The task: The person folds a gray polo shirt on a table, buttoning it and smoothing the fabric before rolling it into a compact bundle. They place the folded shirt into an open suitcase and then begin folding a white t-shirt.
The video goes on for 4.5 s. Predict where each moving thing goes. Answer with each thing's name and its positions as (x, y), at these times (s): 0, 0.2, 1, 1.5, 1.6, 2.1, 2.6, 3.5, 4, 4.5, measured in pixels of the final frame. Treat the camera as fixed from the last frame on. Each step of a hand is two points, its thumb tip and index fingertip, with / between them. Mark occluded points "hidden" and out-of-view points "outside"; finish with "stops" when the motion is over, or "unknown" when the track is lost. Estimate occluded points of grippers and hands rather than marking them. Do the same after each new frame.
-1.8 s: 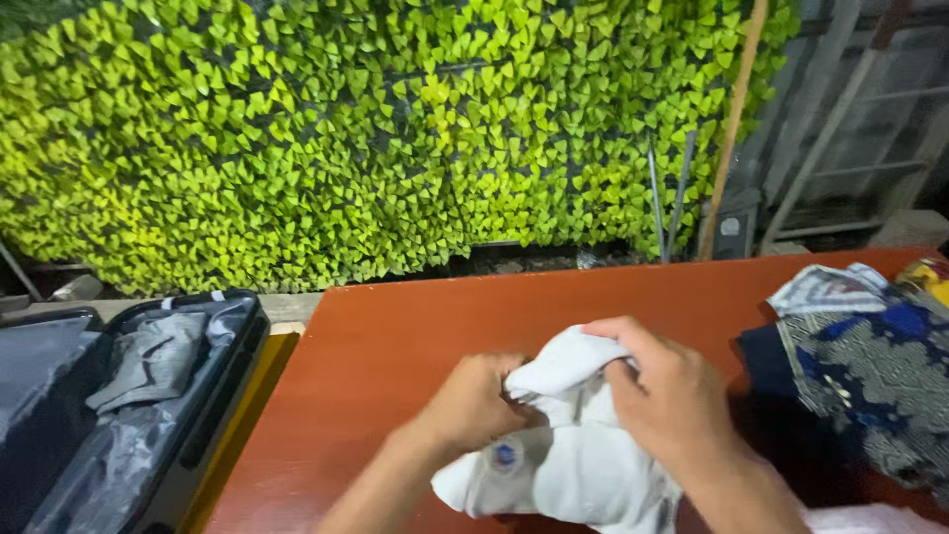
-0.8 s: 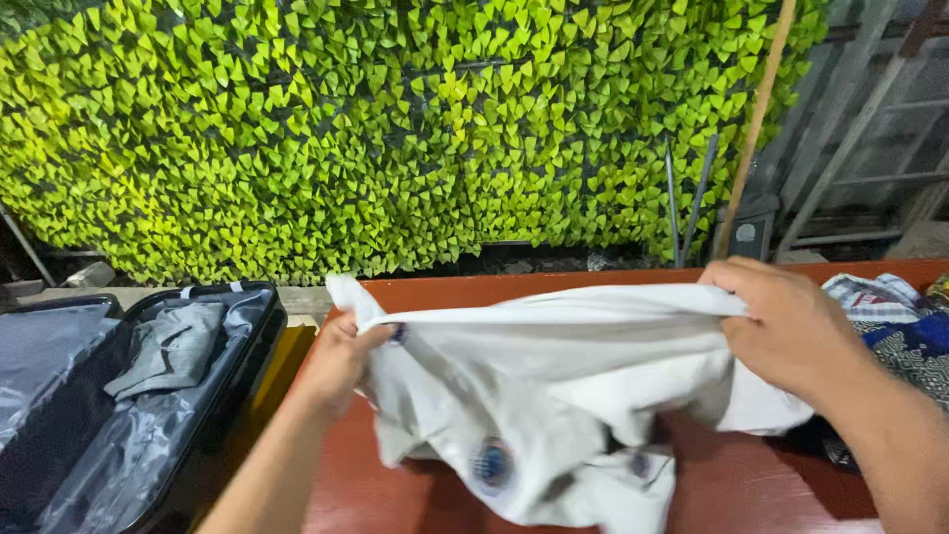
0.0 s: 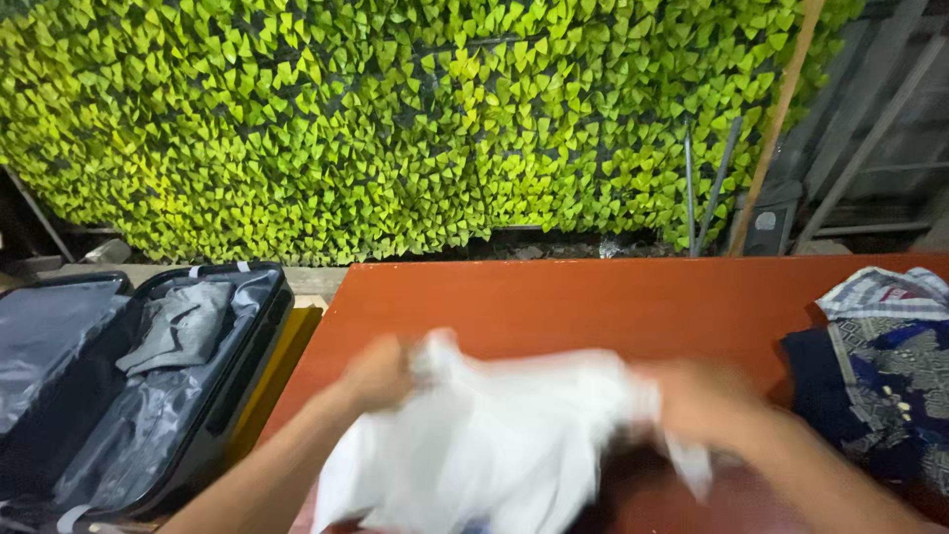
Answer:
white polo shirt with logo: (489, 438) (534, 261) (538, 299) (564, 350) (557, 337) (543, 336) (482, 246) (546, 343) (532, 277) (535, 287)
left hand: (434, 375)/(421, 355) (434, 252)/(397, 233) (320, 302)/(328, 303) (343, 400)/(362, 400) (340, 352)/(357, 352) (317, 390)/(334, 383) (226, 271)/(255, 262) (266, 394)/(279, 387) (218, 340)/(234, 330) (225, 319)/(256, 301)
right hand: (643, 375)/(650, 334) (666, 287)/(669, 220) (764, 306)/(742, 292) (744, 432)/(722, 420) (739, 389)/(722, 382) (738, 415)/(706, 402) (770, 295)/(750, 290) (721, 436)/(699, 407) (765, 343)/(729, 298) (788, 306)/(763, 249)

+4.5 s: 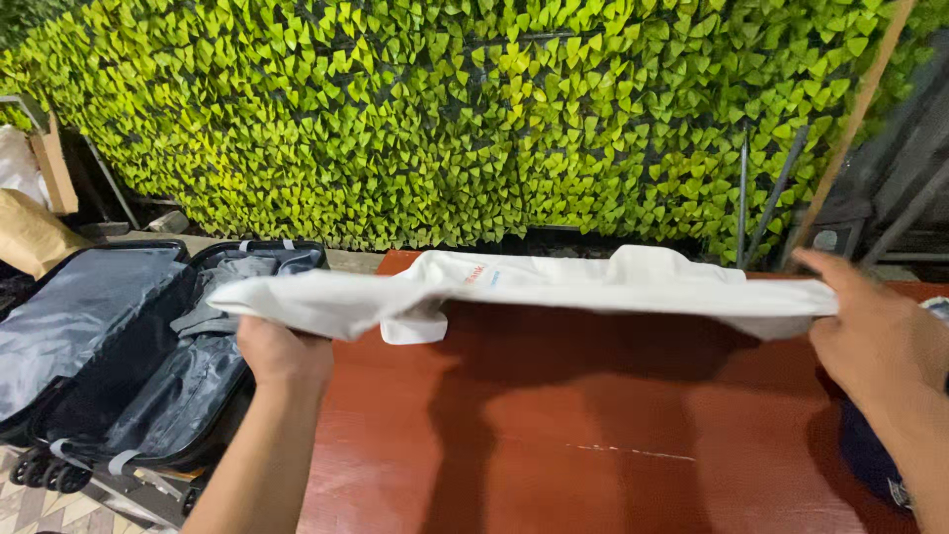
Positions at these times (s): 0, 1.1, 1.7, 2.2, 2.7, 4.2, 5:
white polo shirt with logo: (556, 286) (567, 348) (573, 367) (580, 382) (582, 389) (635, 384) (622, 372)
left hand: (260, 294)/(289, 281) (281, 374)/(305, 367) (273, 426)/(289, 425) (337, 442)/(344, 454) (382, 342)/(378, 355) (473, 356)/(477, 364) (482, 386)/(482, 365)
right hand: (822, 326)/(799, 265) (787, 448)/(745, 423) (783, 495)/(749, 468) (731, 479)/(678, 427) (396, 519)/(404, 504) (617, 421)/(592, 391) (613, 385)/(609, 379)

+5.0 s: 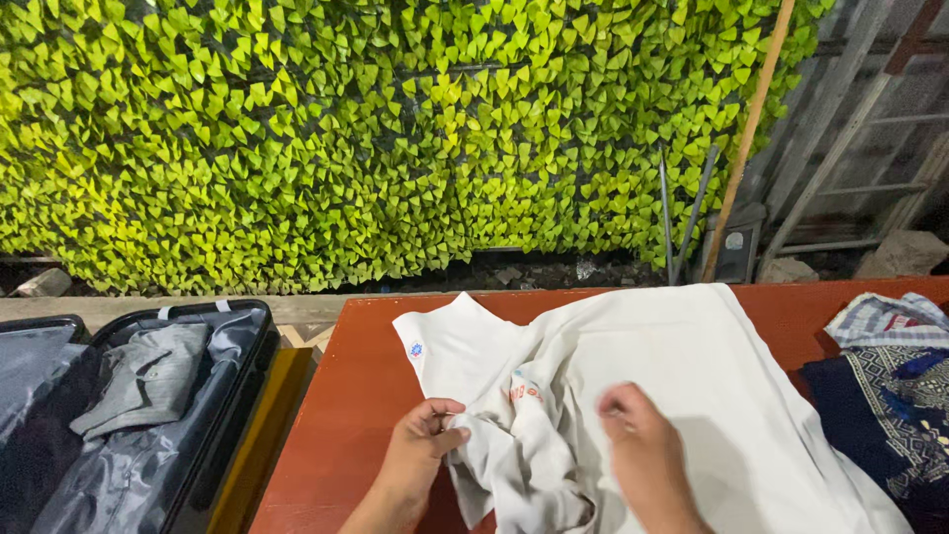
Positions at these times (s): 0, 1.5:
white polo shirt with logo: (608, 398) (594, 416)
left hand: (469, 435)/(465, 411) (423, 462)/(411, 435)
right hand: (605, 415)/(600, 407) (526, 438)/(508, 402)

